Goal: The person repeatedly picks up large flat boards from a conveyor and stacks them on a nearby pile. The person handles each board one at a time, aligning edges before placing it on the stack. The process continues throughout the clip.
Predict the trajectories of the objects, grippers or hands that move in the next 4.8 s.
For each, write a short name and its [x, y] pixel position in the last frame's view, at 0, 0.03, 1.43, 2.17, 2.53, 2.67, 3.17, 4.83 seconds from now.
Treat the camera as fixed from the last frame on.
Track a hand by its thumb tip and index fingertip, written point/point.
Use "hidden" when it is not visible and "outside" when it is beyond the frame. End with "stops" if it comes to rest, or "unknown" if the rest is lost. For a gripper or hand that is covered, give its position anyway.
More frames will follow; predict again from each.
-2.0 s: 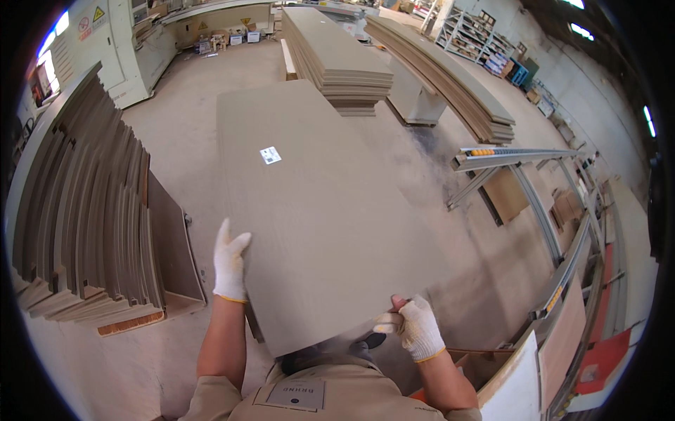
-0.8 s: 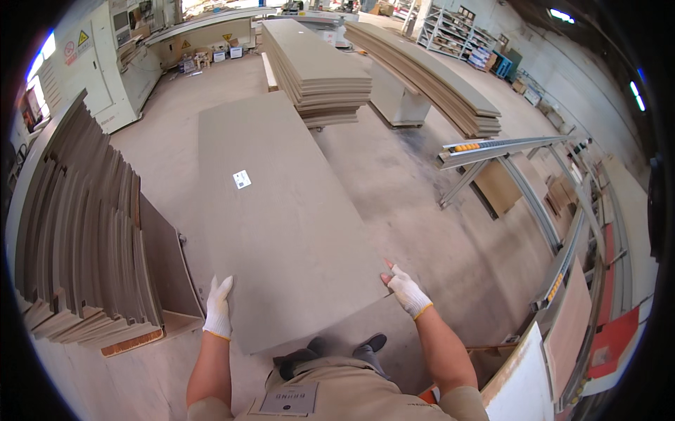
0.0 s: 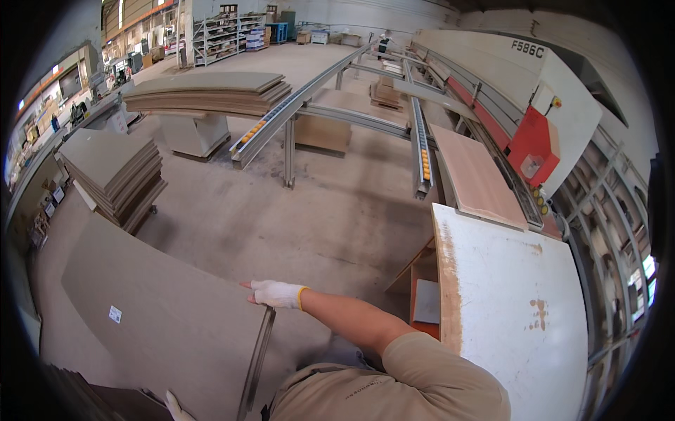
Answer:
grey-brown board with white label: [163, 321] [164, 321] [171, 320] [155, 310] [149, 314] stops
grey-brown board with white label: [435, 100] [435, 100] [435, 100] [435, 100] [435, 100] [435, 100] [435, 100] [429, 188]
left hand: [167, 390]/[171, 389] [167, 390]/[171, 388] [179, 389]/[186, 380] [178, 384]/[171, 382] [181, 364]/[155, 365] [198, 329]/[171, 321] [357, 268]/[355, 265] [403, 210]/[406, 213]
right hand: [248, 300]/[243, 285] [248, 300]/[243, 284] [271, 294]/[267, 281] [267, 285]/[264, 269] [344, 275]/[336, 250] [368, 254]/[368, 228] [505, 299]/[511, 296] [542, 254]/[540, 255]

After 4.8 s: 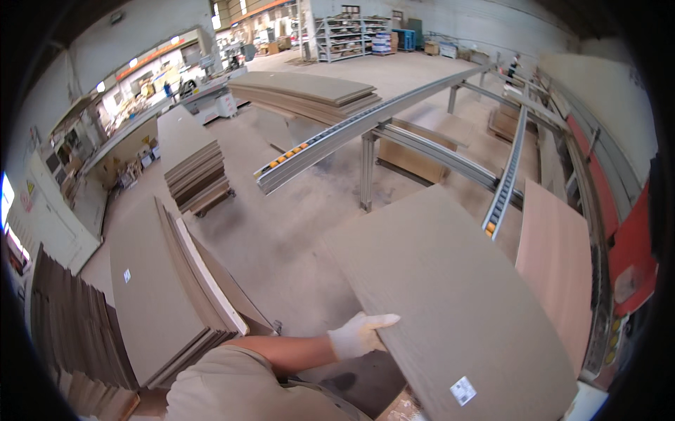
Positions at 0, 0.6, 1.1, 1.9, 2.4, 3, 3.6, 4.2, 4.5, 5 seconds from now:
grey-brown board with white label: [454, 300] [248, 269] [172, 309] [117, 294] [141, 293] [134, 292] [138, 295] [137, 285] [128, 287] [148, 275]
left hand: [396, 317]/[409, 317] [213, 324]/[214, 309] [148, 308]/[156, 305] [134, 316]/[132, 306] [148, 348]/[146, 347] [147, 354]/[151, 349] [150, 358]/[152, 351] [145, 352]/[146, 351] [131, 340]/[115, 323] [192, 350]/[195, 334]
right hand: [572, 412]/[571, 411] [560, 350]/[562, 346] [443, 341]/[441, 338] [207, 331]/[209, 331] [250, 294]/[255, 295] [227, 304]/[239, 296] [230, 321]/[239, 304] [208, 315]/[220, 298] [209, 316]/[220, 299] [379, 360]/[393, 340]

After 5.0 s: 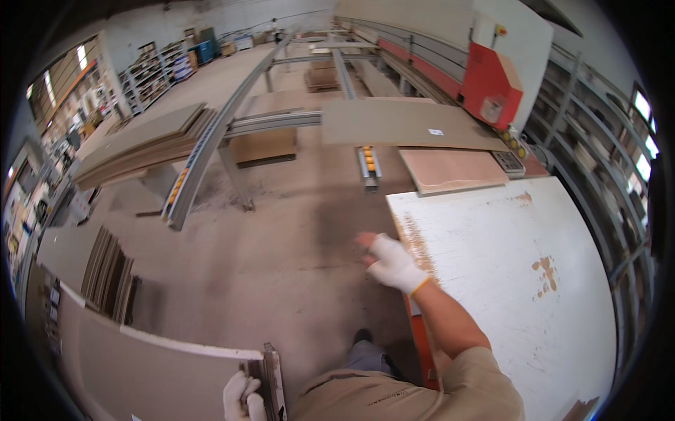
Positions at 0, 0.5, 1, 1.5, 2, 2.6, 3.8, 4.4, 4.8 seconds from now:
grey-brown board with white label: [411, 124] [411, 124] [430, 153] [432, 190] [347, 216] [214, 339] [175, 398] [175, 406] [174, 406]
left hand: [256, 394]/[243, 376] [394, 194]/[400, 196] [399, 174]/[402, 177] [383, 213]/[391, 209] [321, 276]/[329, 268] [201, 411]/[197, 393] outside outside outside
right hand: [370, 260]/[364, 240] [472, 265]/[473, 257] [471, 270]/[469, 267] [543, 221]/[544, 226] [528, 202]/[521, 210] [408, 176]/[404, 186] [261, 378]/[259, 379] [228, 351]/[226, 338] [228, 358]/[226, 339]

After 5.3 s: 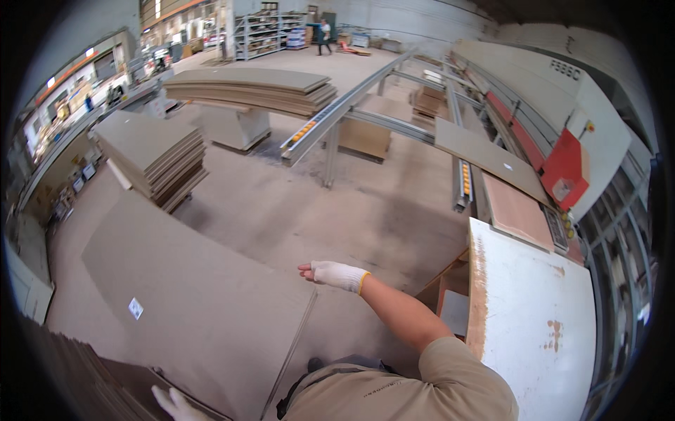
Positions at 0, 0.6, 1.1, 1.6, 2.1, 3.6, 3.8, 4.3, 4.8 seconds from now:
grey-brown board with white label: [490, 160] [490, 160] [516, 183] [522, 192] [482, 216] [244, 279] [218, 278] [173, 305] [167, 332]
left hand: [174, 387]/[160, 382] [358, 292]/[359, 281] [472, 213]/[475, 219] [476, 211]/[476, 215] [447, 225]/[446, 228] [202, 317]/[204, 311] [201, 309]/[198, 304] [178, 352]/[166, 341] [218, 381]/[206, 386]
right hand: [310, 274]/[304, 269] [505, 276]/[507, 268] [491, 284]/[494, 277] [511, 284]/[516, 277] [559, 290]/[551, 292] [462, 229]/[453, 230] [423, 233]/[417, 235] [319, 302]/[324, 306] unknown

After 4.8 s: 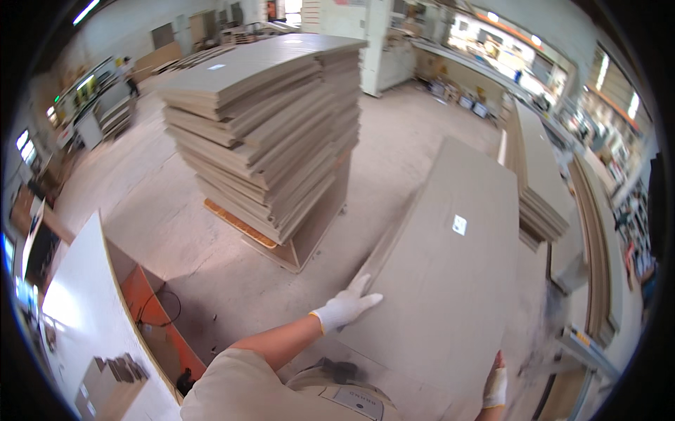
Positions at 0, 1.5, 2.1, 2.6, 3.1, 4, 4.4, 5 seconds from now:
grey-brown board with white label: [448, 263] [453, 230] [467, 254] [449, 240] hidden hidden hidden hidden
left hand: [378, 297]/[362, 278] [414, 206]/[412, 210] [428, 212]/[423, 206] [389, 206]/[382, 196] [426, 198]/[424, 178] unknown

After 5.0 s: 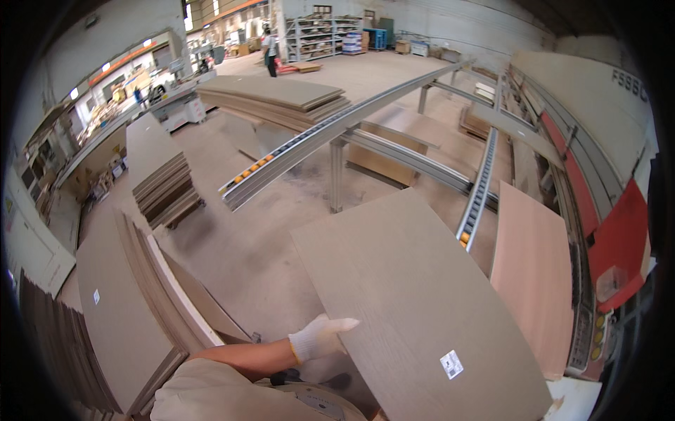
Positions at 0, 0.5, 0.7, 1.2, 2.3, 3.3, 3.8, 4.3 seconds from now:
grey-brown board with white label: [417, 305] [276, 282] [207, 301] [147, 320] [130, 312] [87, 303] hidden hidden
grey-brown board with white label: [517, 132] [517, 132] [517, 132] [517, 132] [517, 132] [517, 132] [503, 277] [488, 298]
left hand: [355, 323]/[363, 317] [182, 331]/[193, 309] [130, 342]/[139, 327] [115, 332]/[120, 326] [107, 332]/[101, 328] [180, 350]/[192, 326] [452, 302]/[457, 303] [440, 316]/[441, 307]
right hand: [547, 386]/[545, 385] [531, 347]/[523, 344] [496, 322]/[488, 321] [374, 313]/[372, 316] [190, 318]/[201, 310] [416, 386]/[433, 371] [432, 416]/[441, 408] outside/[535, 418]

